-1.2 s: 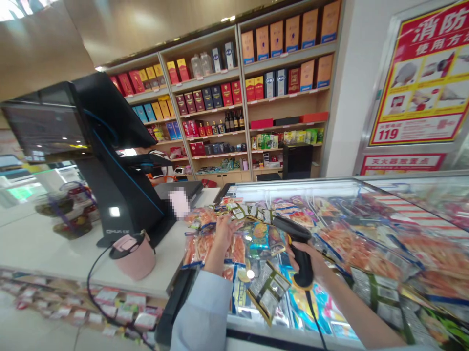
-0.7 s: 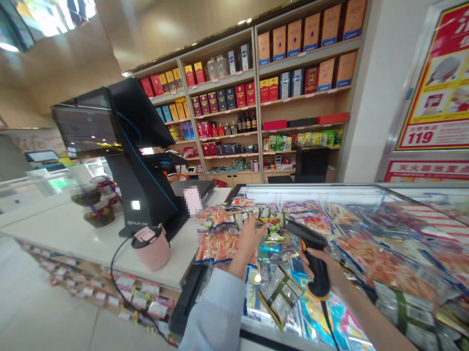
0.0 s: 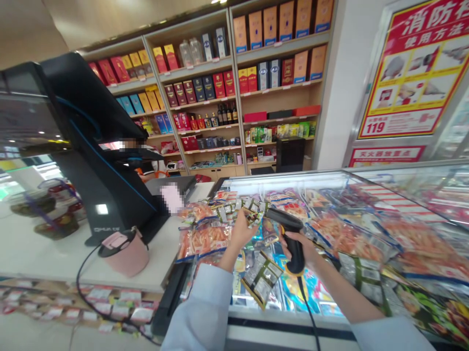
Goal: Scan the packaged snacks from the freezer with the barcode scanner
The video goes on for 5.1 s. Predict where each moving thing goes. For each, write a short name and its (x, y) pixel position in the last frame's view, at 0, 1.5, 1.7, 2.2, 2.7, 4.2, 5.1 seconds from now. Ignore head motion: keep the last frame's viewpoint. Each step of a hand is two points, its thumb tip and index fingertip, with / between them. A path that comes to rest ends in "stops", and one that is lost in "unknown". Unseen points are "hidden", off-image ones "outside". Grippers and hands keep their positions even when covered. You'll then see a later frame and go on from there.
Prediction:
black and yellow barcode scanner: (292, 239) (290, 247) (290, 247) (294, 244) (396, 262) outside (435, 255)
small green and silver snack packet: (251, 211) hidden (229, 211) (228, 208) (252, 212) (369, 290) hidden
right hand: (285, 233)/(281, 234) (284, 245)/(280, 250) (284, 246)/(279, 249) (287, 239)/(282, 242) (392, 256)/(375, 253) outside (433, 251)/(414, 242)

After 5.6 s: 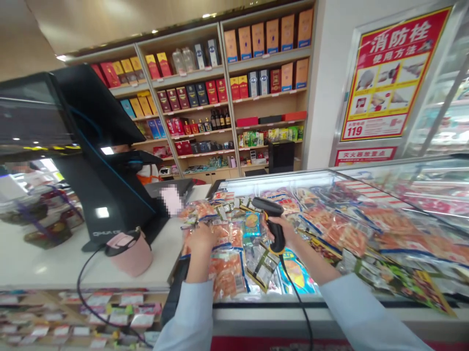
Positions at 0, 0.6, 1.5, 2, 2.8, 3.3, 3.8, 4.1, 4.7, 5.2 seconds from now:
black and yellow barcode scanner: (274, 221) (273, 224) (273, 227) (274, 228) (274, 227) (317, 219) (413, 236) (422, 250) stops
orange snack packet with blue edge: (221, 236) (238, 228) (223, 208) (223, 207) (222, 207) (228, 204) (292, 222) (342, 236) stops
orange snack packet with blue edge: hidden (254, 238) (258, 226) stops
left hand: (219, 231)/(203, 226) (242, 230)/(230, 229) (231, 212)/(218, 206) (231, 212)/(217, 204) (229, 210)/(218, 204) (235, 206)/(222, 201) unknown
right hand: (268, 218)/(265, 219) (267, 219)/(265, 221) (267, 224)/(265, 226) (268, 224)/(265, 227) (268, 224)/(266, 227) (312, 213)/(301, 211) (411, 228)/(397, 226) (419, 241)/(408, 240) (418, 239)/(407, 238) (425, 244)/(414, 240)

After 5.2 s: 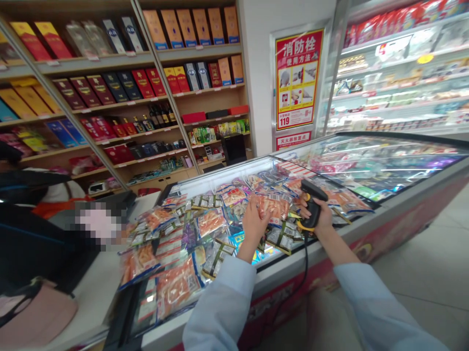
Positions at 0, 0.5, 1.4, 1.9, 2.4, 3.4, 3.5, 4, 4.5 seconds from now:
black and yellow barcode scanner: (313, 204) (318, 199) (228, 201) (227, 210) (226, 211) (217, 224) (217, 224) (219, 222) (251, 204)
orange snack packet with blue edge: (211, 221) (211, 221) (211, 221) (212, 221) (205, 217) (178, 208) (179, 209) (178, 209) (180, 196)
left hand: (268, 210)/(256, 196) (260, 201)/(251, 188) (193, 211)/(187, 205) (206, 224)/(196, 214) (203, 224)/(194, 222) (183, 215)/(179, 220) (183, 216)/(180, 221) (183, 215)/(179, 218) (187, 206)/(177, 201)
right hand: (313, 200)/(309, 199) (317, 195)/(311, 194) (225, 197)/(223, 199) (224, 205)/(222, 208) (222, 206)/(221, 208) (212, 223)/(211, 227) (212, 223)/(211, 226) (213, 221)/(210, 224) (249, 201)/(243, 200)

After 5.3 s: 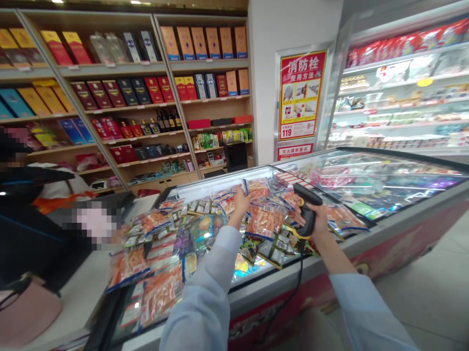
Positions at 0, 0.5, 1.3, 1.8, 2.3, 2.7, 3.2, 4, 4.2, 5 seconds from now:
black and yellow barcode scanner: (308, 209) (308, 212) (310, 207) (275, 200) (216, 215) (208, 226) (209, 228) (210, 226) stops
orange snack packet with blue edge: (250, 190) (260, 197) stops
orange snack packet with blue edge: (154, 220) (154, 220) (154, 220) (154, 220) (155, 220) (156, 220) (156, 222) (160, 208) (167, 206) (168, 206)
left hand: (253, 193)/(245, 187) (257, 198)/(252, 204) (246, 190)/(241, 191) (206, 189)/(204, 187) (159, 207)/(158, 204) (147, 224)/(146, 218) (152, 227)/(133, 226) (154, 224)/(146, 208) (155, 224)/(152, 208) (156, 224)/(155, 208)
right hand: (306, 205)/(301, 205) (308, 209)/(303, 208) (310, 205)/(304, 204) (275, 197)/(270, 197) (213, 212)/(210, 213) (205, 224)/(202, 226) (206, 224)/(203, 226) (206, 223)/(203, 225) (209, 221)/(206, 223) (210, 221)/(207, 224)

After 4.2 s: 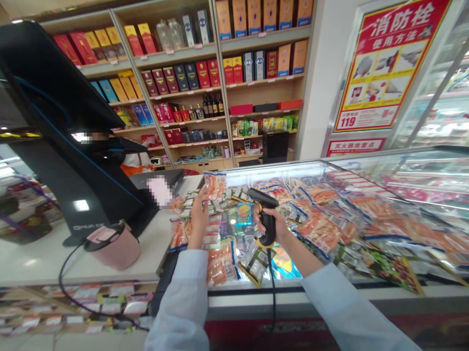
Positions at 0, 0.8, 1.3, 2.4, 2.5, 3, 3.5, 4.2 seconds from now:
black and yellow barcode scanner: (267, 214) (267, 214) (266, 214) (285, 208) (297, 206) (372, 210) (392, 222) (391, 224)
orange snack packet with blue edge: (215, 186) (216, 187) (215, 186) (229, 178) (231, 177) (288, 197) (326, 197) (329, 198)
right hand: (263, 210)/(259, 212) (264, 211)/(260, 213) (263, 210)/(258, 211) (284, 206)/(276, 204) (297, 204)/(289, 202) (374, 207)/(363, 202) (395, 220)/(383, 214) (394, 221)/(381, 215)

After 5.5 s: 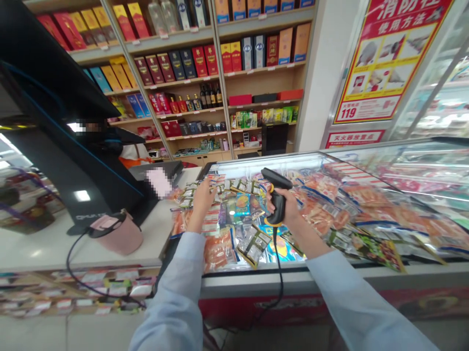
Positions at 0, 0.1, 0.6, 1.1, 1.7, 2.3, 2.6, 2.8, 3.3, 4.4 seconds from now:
black and yellow barcode scanner: (277, 194) (269, 198) (265, 204) (265, 205) (264, 205) (259, 212) (260, 212) (259, 213) (260, 214) (306, 199)
small green and silver snack packet: hidden hidden (211, 195) (224, 202) (226, 203) (221, 192) (216, 191) (216, 190) (216, 191) (240, 181)
left hand: (216, 189)/(213, 181) (212, 193)/(206, 185) (215, 201)/(212, 195) (226, 207)/(220, 197) (230, 214)/(225, 192) (221, 201)/(219, 184) (218, 199)/(215, 183) (218, 199)/(214, 183) (218, 199)/(214, 183) (241, 193)/(235, 170)
right hand: (276, 191)/(273, 192) (267, 195)/(264, 196) (262, 201)/(257, 203) (262, 200)/(258, 202) (262, 201)/(257, 202) (253, 210)/(254, 212) (253, 210)/(253, 210) (253, 212)/(254, 212) (253, 213)/(254, 213) (304, 196)/(294, 193)

